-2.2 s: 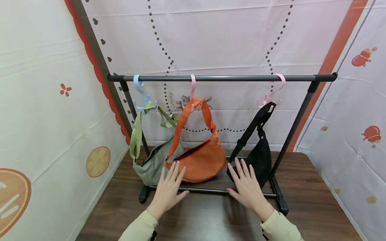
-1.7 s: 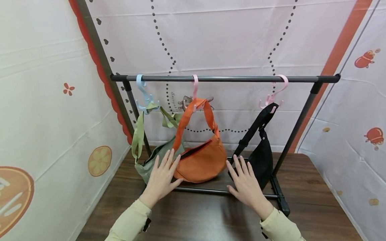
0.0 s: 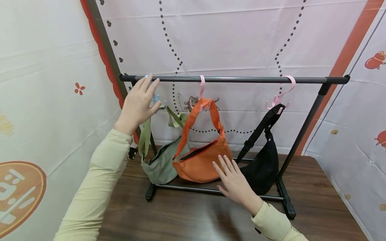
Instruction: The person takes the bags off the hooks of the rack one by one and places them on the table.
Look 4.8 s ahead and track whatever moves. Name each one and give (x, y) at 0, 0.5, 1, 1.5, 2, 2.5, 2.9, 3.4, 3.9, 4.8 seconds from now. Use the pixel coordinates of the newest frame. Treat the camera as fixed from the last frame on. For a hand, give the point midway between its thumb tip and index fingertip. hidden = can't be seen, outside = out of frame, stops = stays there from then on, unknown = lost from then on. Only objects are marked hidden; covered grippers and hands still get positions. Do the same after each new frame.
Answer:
light green crossbody bag: (162, 166) (162, 166) (162, 166) (162, 166) (162, 166) (162, 166) (155, 163) (153, 164) (149, 162) (152, 150)
left hand: (156, 90) (145, 81) (146, 80) stops
right hand: (213, 175) (212, 180) (205, 180) (190, 172) (175, 153) (166, 133) (167, 112) (163, 106) (166, 103) (160, 88)

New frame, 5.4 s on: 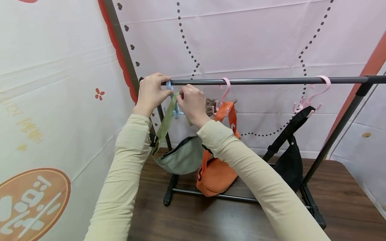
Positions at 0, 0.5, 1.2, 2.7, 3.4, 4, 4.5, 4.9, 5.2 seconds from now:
light green crossbody bag: (183, 158) (182, 163) (187, 163) (177, 177) (166, 188) (151, 192) (145, 200) (146, 199) (150, 204)
left hand: (169, 83) (168, 83) (164, 97) (155, 192) (135, 205) (114, 211) (106, 215) (104, 212) (107, 212)
right hand: (178, 94) (173, 101) (176, 95) (163, 99) (171, 110) (173, 118) (171, 137) (175, 136) (192, 150)

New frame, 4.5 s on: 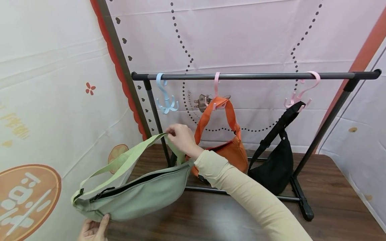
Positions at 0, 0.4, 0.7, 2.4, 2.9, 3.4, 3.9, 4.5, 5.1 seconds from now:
light green crossbody bag: (139, 197) (140, 195) (144, 200) (167, 204) (165, 207) (163, 209) (160, 208) (161, 205) (162, 205)
left hand: (99, 212) (96, 209) (99, 209) (120, 209) (121, 205) (125, 201) stops
right hand: (164, 133) (169, 132) (186, 145) (206, 203) (199, 209) (190, 217) (184, 216) (183, 215) (185, 212)

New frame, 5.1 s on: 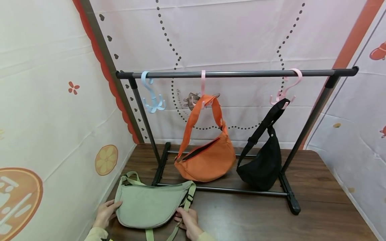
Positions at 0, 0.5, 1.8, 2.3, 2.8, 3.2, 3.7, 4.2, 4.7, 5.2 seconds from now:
light green crossbody bag: (149, 206) (155, 214) stops
left hand: (116, 202) (112, 195) (186, 153) (197, 121) (202, 78) stops
right hand: (175, 212) (193, 200) (202, 183) (201, 185) (202, 188) (205, 190) (205, 182) (217, 127) (217, 99) (212, 99)

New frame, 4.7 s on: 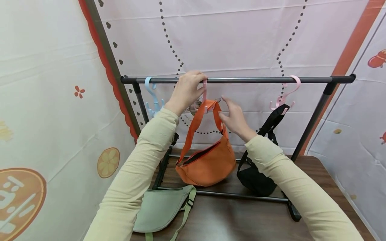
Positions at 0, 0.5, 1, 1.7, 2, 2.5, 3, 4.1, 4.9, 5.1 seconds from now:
orange crossbody bag: (209, 165) (208, 165) (212, 164) (215, 161) (213, 163) (215, 164) (216, 172) (216, 171) (213, 172) (212, 171)
left hand: (204, 82) (204, 81) (205, 82) (206, 82) (206, 82) (206, 82) (206, 79) (181, 183) (188, 185) (188, 185)
right hand: (218, 103) (213, 104) (217, 98) (218, 87) (216, 87) (217, 93) (219, 99) (220, 95) (215, 96) (213, 98)

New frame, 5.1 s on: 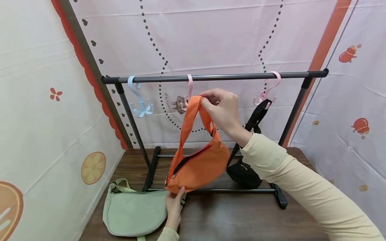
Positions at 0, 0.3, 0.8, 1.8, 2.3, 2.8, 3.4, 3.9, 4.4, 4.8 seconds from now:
orange crossbody bag: (201, 169) (194, 170) (186, 173) (189, 191) (190, 190) (190, 187) (192, 188) (194, 194) (197, 200) (199, 206)
left hand: (178, 185) (168, 184) (151, 187) (148, 194) (148, 191) (148, 190) (151, 191) (154, 196) (156, 200) (160, 201)
right hand: (199, 96) (203, 97) (214, 100) (213, 133) (217, 153) (221, 167) (234, 184) (230, 194) (232, 199) (234, 204)

